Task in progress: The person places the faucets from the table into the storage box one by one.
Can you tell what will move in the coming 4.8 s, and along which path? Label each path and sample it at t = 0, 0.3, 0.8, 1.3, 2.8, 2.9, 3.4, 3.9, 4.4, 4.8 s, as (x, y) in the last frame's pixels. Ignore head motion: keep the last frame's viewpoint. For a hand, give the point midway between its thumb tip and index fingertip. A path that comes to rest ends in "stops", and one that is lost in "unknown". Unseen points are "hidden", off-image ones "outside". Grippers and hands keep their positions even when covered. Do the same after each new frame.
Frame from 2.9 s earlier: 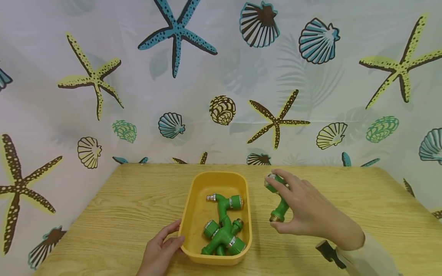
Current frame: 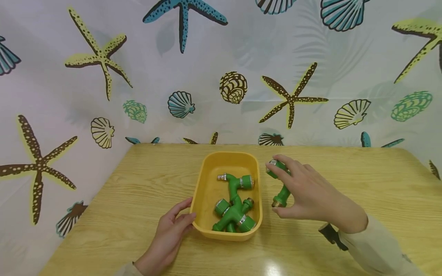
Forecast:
green faucet: (285, 185) (285, 185) (285, 185) (285, 185) (273, 186) (273, 186) (270, 186) (265, 187) (258, 189) (251, 191)
right hand: (270, 183) (269, 184) (269, 184) (269, 183) (258, 185) (257, 185) (255, 185) (250, 187) (244, 188) (238, 189)

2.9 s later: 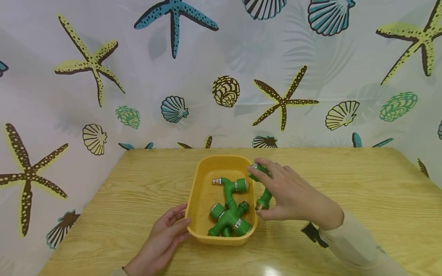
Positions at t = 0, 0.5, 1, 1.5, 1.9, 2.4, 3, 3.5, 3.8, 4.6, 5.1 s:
green faucet: (267, 187) (265, 187) (260, 188) (253, 190) (246, 192) (240, 195) (242, 195) (243, 195) (243, 195) (243, 197) (243, 199)
right hand: (252, 187) (250, 187) (245, 188) (239, 190) (233, 191) (228, 193) (231, 194) (232, 192) (233, 192) (234, 195) (232, 196)

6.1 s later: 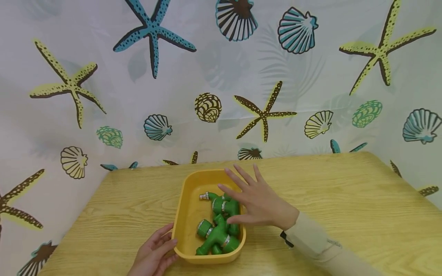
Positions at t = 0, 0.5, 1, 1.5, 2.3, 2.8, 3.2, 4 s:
green faucet: (231, 210) (231, 210) (231, 210) (231, 210) (217, 208) (203, 196) (192, 188) hidden
yellow plastic storage box: (209, 215) (209, 216) (209, 215) (209, 216) (195, 212) (181, 202) (171, 195) hidden
left hand: (181, 227) (179, 227) (180, 227) (182, 227) (168, 222) (155, 211) (148, 202) unknown
right hand: (224, 199) (247, 196) (272, 199) (280, 206) (289, 208) (291, 208) (294, 210) unknown

